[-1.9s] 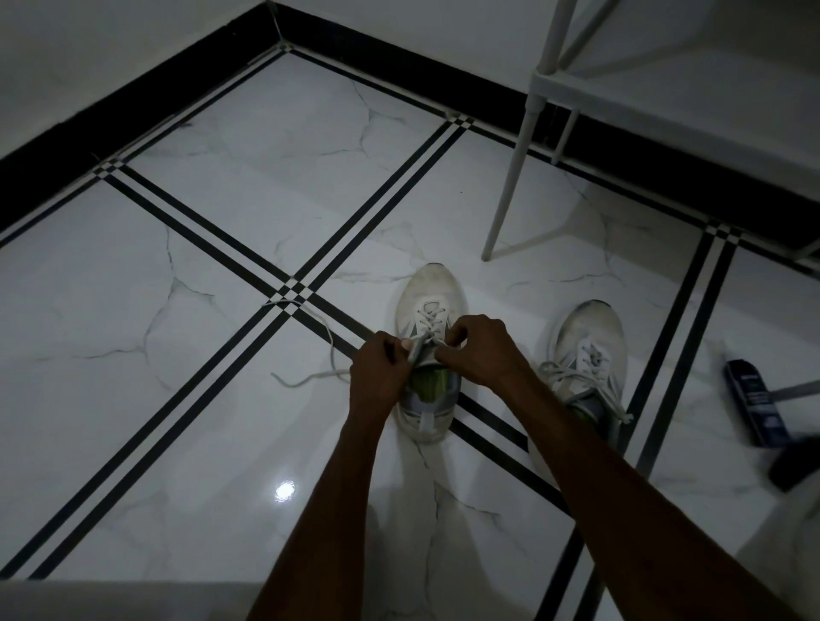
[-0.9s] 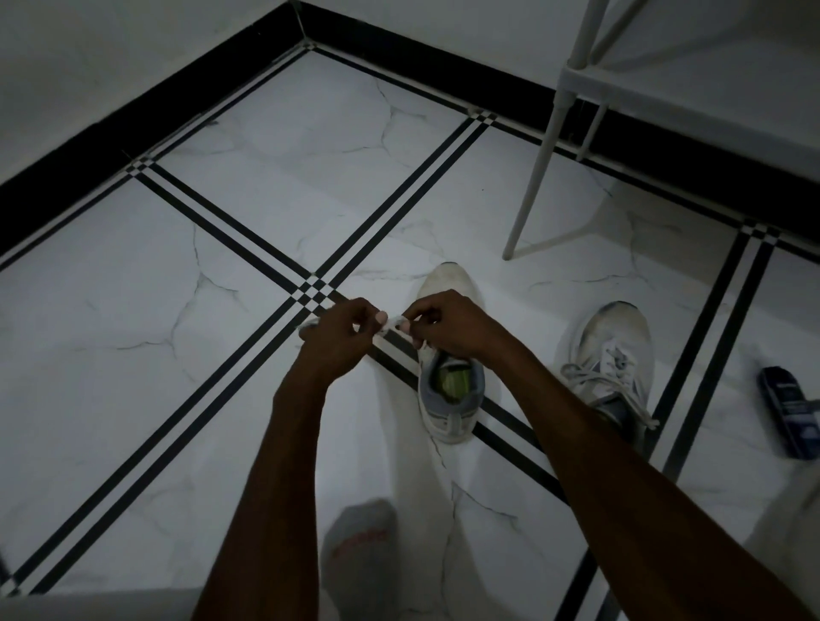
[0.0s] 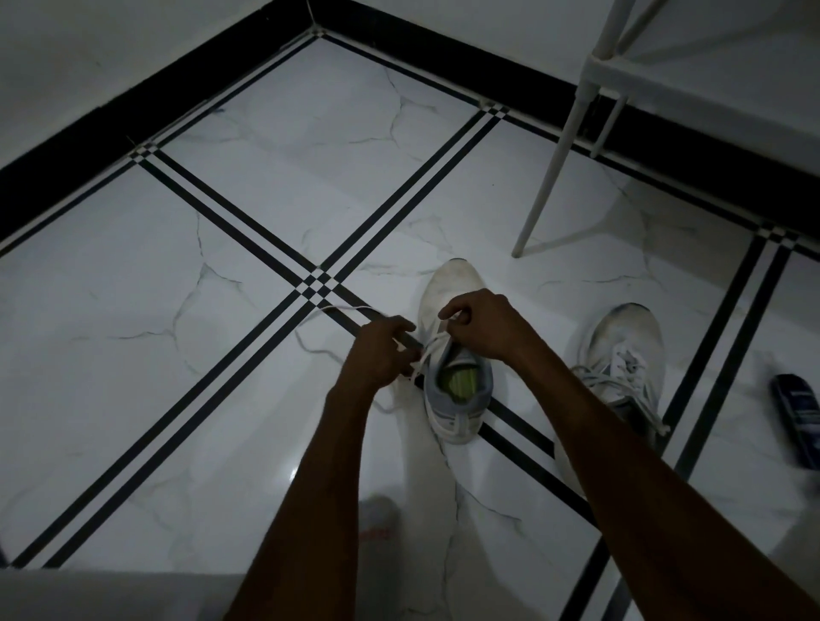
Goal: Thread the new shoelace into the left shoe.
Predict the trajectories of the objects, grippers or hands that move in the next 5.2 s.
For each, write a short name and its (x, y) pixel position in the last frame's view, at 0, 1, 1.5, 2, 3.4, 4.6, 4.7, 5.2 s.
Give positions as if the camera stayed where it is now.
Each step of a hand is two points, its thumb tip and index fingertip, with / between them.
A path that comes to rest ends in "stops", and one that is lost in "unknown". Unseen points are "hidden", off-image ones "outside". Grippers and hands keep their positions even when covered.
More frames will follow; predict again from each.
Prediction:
white sneaker (left foot): (455, 355) (455, 355) (455, 355) (455, 355) (464, 352) (460, 340) stops
white shoelace: (432, 344) (411, 292) (413, 322) (413, 317) (467, 329) stops
left hand: (423, 356)/(413, 340) (367, 291)/(369, 318) (398, 300)/(389, 330) (410, 301)/(398, 315) (477, 347)/(466, 341) (474, 352)/(460, 374) (475, 349)/(460, 361) (472, 347)/(466, 358)
right hand: (449, 322)/(443, 316) (422, 303)/(426, 281) (414, 321)/(404, 296) (417, 310)/(412, 320) (486, 347)/(486, 347) (567, 318)/(566, 312) (582, 314)/(578, 302) (578, 328)/(572, 330)

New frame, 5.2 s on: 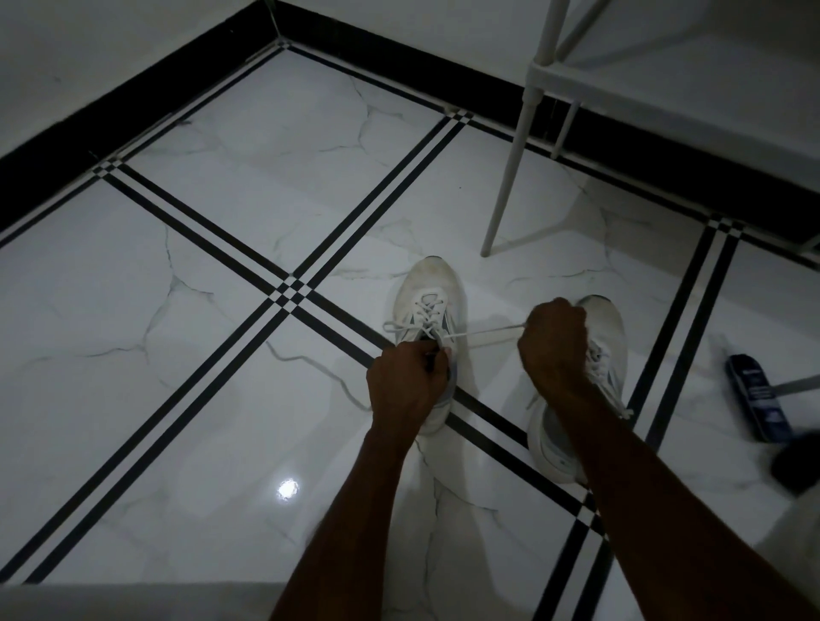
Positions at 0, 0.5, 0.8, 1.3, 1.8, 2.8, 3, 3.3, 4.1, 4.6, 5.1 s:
white shoelace: (442, 332) (442, 330) (441, 329) (429, 321) (431, 320) (430, 321) (430, 306) (431, 287) (423, 190) (423, 180) (432, 234)
left hand: (442, 344)/(438, 355) (444, 343)/(440, 352) (443, 340)/(437, 353) (401, 329)/(400, 342) (415, 312)/(402, 347) (402, 308)/(412, 313) (389, 269)/(411, 275) (391, 192)/(416, 201) outside outside (384, 20)/(388, 29)
right hand: (544, 321)/(538, 323) (516, 352)/(511, 353) (470, 349)/(470, 355) (443, 327)/(472, 366) (441, 324)/(442, 333) (448, 296)/(440, 307) (463, 254)/(446, 261) (450, 188)/(430, 200) outside outside (450, 29)/(444, 40)

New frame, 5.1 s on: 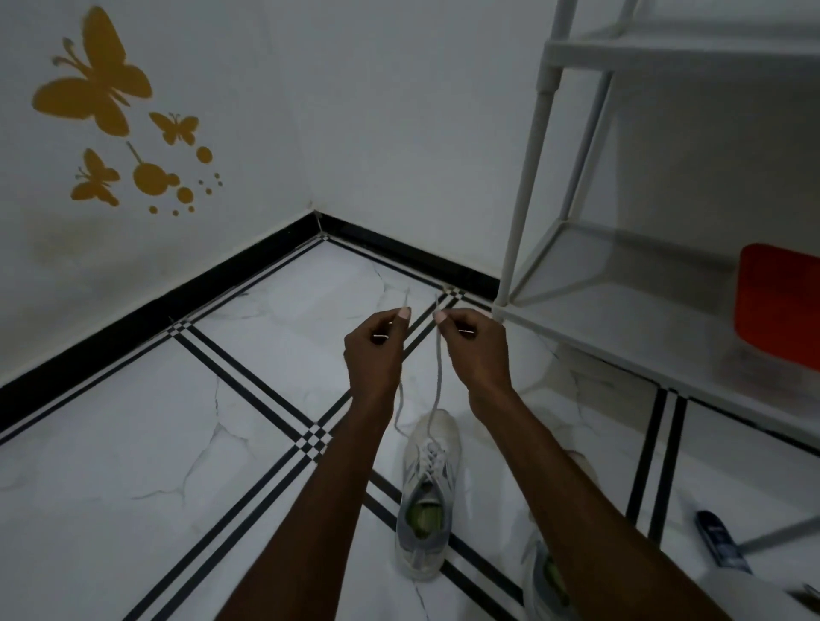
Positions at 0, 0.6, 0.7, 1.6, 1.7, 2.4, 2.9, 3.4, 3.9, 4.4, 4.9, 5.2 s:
white shoelace: (432, 429) (433, 469) (434, 470) (429, 460) (431, 462) (429, 457) (427, 455) (413, 459) (433, 464) (439, 467) stops
left hand: (405, 311)/(406, 311) (411, 463)/(406, 486) (421, 469)/(421, 495) (422, 442)/(428, 463) (421, 444)/(428, 462) (428, 460)/(431, 454) (423, 450)/(420, 464) (397, 434)/(394, 449) (303, 410)/(312, 433) (424, 449)/(420, 479) (407, 466)/(415, 480) (425, 469)/(425, 477)
right hand: (441, 313)/(438, 315) (443, 469)/(454, 494) (439, 471)/(441, 485) (425, 463)/(436, 478) (429, 471)/(439, 482) (431, 459)/(435, 450) (427, 458)/(432, 455) (421, 464)/(428, 463) (445, 469)/(451, 469) (446, 461)/(452, 460) (464, 471)/(465, 474) (460, 470)/(463, 474)

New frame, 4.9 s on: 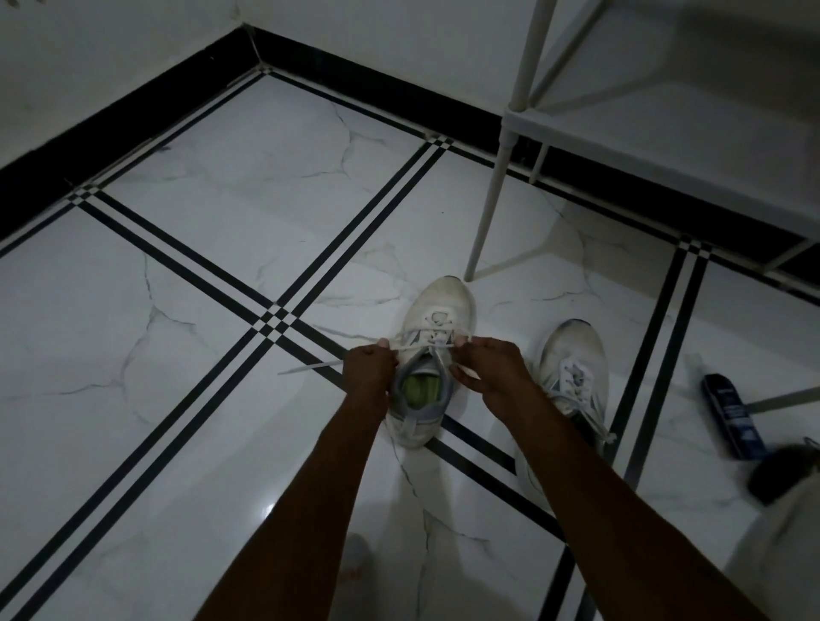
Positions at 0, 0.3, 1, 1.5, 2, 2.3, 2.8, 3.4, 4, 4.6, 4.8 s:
white shoelace: (427, 341) (430, 336) (427, 332) (434, 311) (437, 272) (439, 273) (432, 250) (436, 228) (434, 321) (431, 336) (431, 334)
left hand: (385, 340)/(395, 354) (407, 341)/(407, 351) (373, 308)/(386, 313) (398, 173)/(420, 184) (408, 92)/(416, 77) (413, 70)/(423, 76) (408, 28)/(411, 23) (433, 4)/outside (384, 257)/(382, 261) (409, 345)/(412, 344) (409, 347)/(407, 348)
right hand: (453, 341)/(454, 345) (449, 341)/(452, 345) (454, 301)/(444, 305) (470, 167)/(443, 185) (463, 87)/(458, 74) (473, 35)/(444, 51) (431, 30)/(428, 20) (445, 18)/(441, 11) (476, 272)/(477, 268) (444, 352)/(446, 353) (454, 346)/(453, 349)

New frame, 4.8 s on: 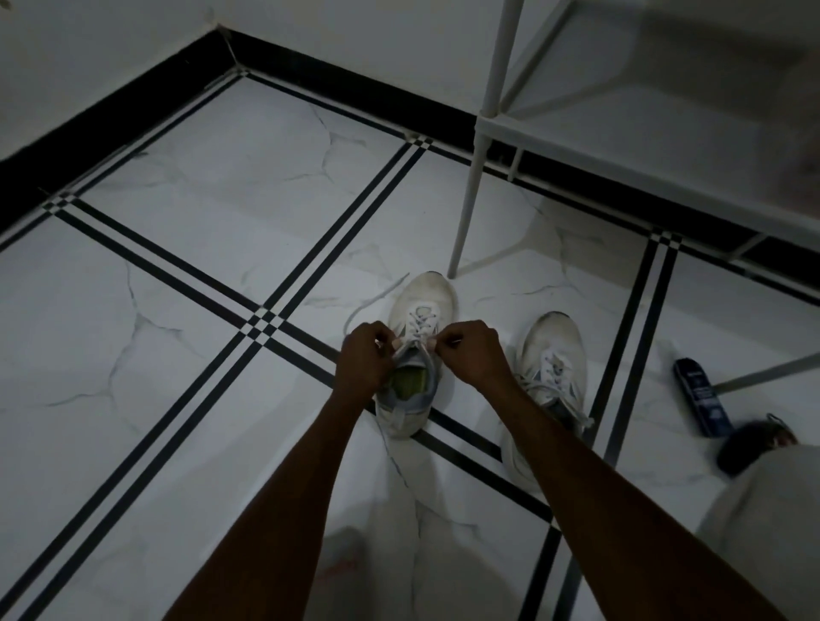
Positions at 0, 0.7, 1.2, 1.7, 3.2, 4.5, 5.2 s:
left hand: (396, 346)/(394, 347) (395, 293)/(404, 312) (416, 326)/(410, 316) (411, 322)/(397, 308) (380, 332)/(377, 341) (403, 339)/(398, 324) (393, 347)/(385, 344)
right hand: (439, 344)/(438, 346) (438, 293)/(425, 301) (419, 320)/(429, 317) (409, 314)/(414, 318) (458, 347)/(466, 354) (434, 357)/(434, 333) (449, 352)/(453, 355)

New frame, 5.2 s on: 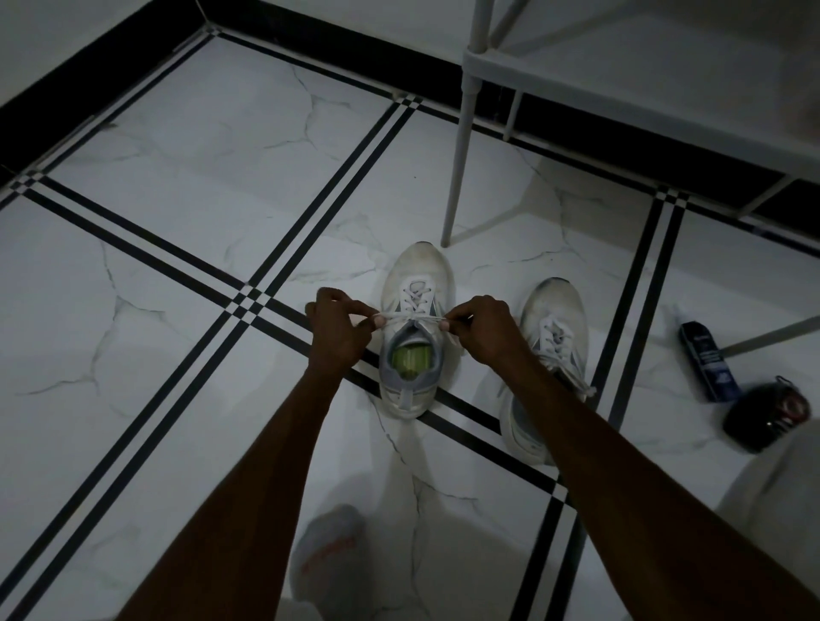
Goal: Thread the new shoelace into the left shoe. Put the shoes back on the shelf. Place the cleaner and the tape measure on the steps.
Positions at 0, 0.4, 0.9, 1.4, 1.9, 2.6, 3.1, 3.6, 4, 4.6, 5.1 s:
white sneaker (left foot): (415, 330) (426, 330) (480, 330) (497, 336) (811, 142) hidden hidden hidden hidden hidden hidden
white sneaker (right foot): (550, 357) (550, 357) (558, 353) (565, 355) outside hidden hidden hidden hidden hidden hidden
white shoelace: (414, 315) (472, 337) (472, 337) (472, 337) (472, 337) (472, 337) (472, 337) (472, 337) (472, 337) hidden hidden
left hand: (384, 319)/(376, 317) (422, 311)/(401, 301) (485, 343)/(452, 324) (476, 387)/(462, 338) (670, 341)/(560, 221) unknown
right hand: (443, 323)/(447, 325) (450, 329)/(450, 324) (560, 385)/(589, 372) (569, 410)/(574, 387) outside unknown

